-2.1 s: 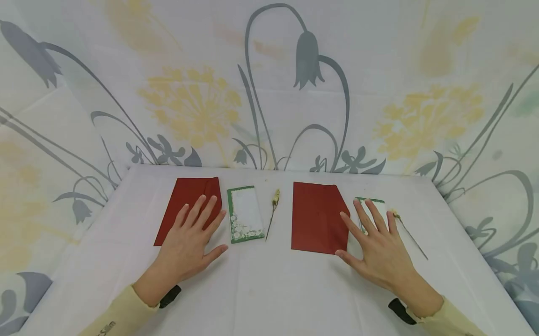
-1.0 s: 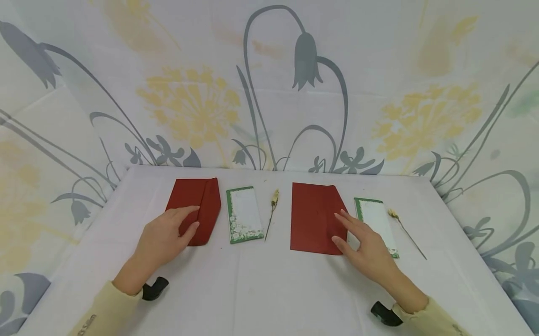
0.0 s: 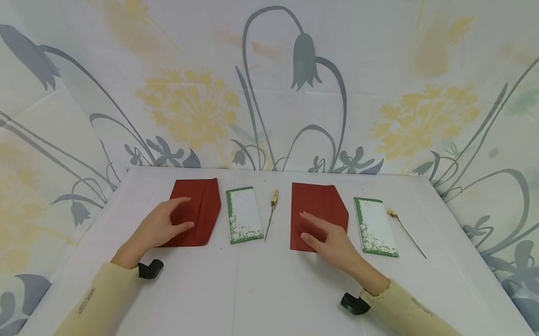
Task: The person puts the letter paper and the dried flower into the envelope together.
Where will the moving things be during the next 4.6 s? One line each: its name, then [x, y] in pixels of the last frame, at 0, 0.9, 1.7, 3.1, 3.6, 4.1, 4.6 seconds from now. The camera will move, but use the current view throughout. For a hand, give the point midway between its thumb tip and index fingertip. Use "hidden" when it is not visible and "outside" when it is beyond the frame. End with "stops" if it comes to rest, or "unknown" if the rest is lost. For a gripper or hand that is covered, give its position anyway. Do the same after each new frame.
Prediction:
left hand: [193, 212] [202, 217] [201, 218] [202, 218] [201, 216] stops
right hand: [303, 224] [265, 222] [231, 216] [203, 228] stops

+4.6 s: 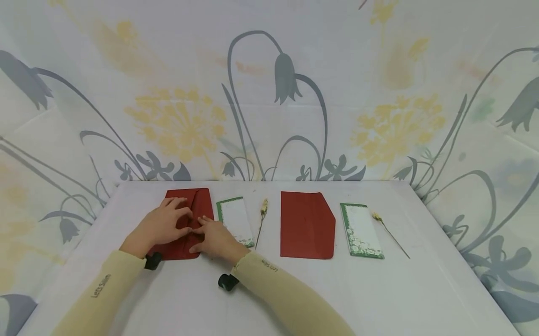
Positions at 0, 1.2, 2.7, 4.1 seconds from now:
right hand: [194, 239] [194, 238] [241, 214] [238, 219]

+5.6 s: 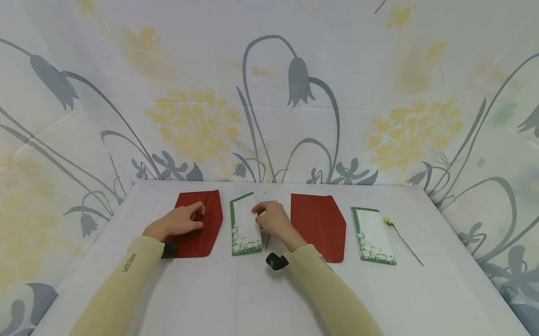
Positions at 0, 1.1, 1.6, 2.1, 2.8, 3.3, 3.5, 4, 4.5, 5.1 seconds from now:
folded white letter paper with green border: [246, 224] [221, 209] [218, 211] [219, 213] [215, 215] [212, 217] [212, 217] [212, 218] [209, 220] [206, 223]
right hand: [258, 214] [234, 204] [229, 206] [228, 209] [223, 209] [220, 211] [219, 211] [220, 212] [217, 216] [215, 215]

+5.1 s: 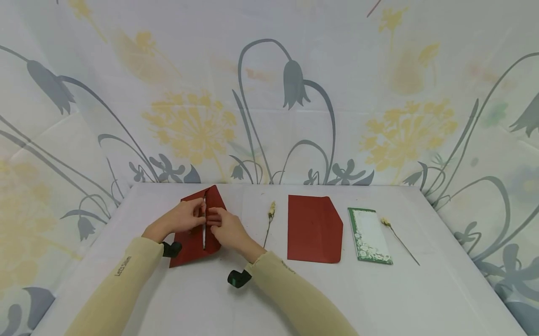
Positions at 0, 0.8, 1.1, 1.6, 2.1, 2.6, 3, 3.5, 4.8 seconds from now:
right hand: [213, 217] [229, 209] [240, 209] [265, 215] [275, 223] [266, 228] [268, 223] [270, 221] [272, 222]

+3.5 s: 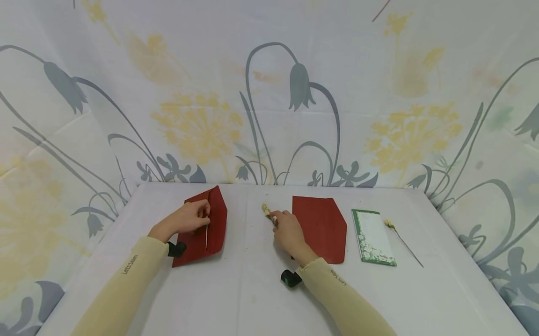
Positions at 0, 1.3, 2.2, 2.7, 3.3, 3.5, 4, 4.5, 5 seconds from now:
dried yellow flower with thin stem: [275, 222] [272, 220] [261, 213] [253, 212] [244, 209] [241, 209] [228, 210] [224, 215] [222, 217]
right hand: [275, 222] [277, 222] [262, 216] [256, 213] [247, 209] [244, 209] [230, 211] [227, 214] [225, 216]

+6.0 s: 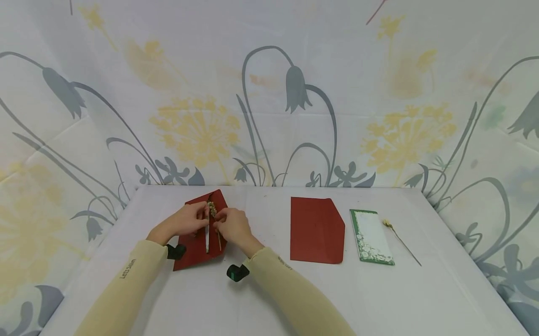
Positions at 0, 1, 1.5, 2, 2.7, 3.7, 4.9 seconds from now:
dried yellow flower with thin stem: [216, 223] [210, 229] [210, 229] [209, 229] [208, 233] [208, 236] hidden
right hand: [218, 221] [213, 229] [215, 234] [213, 234] [214, 228] [214, 233] [217, 241]

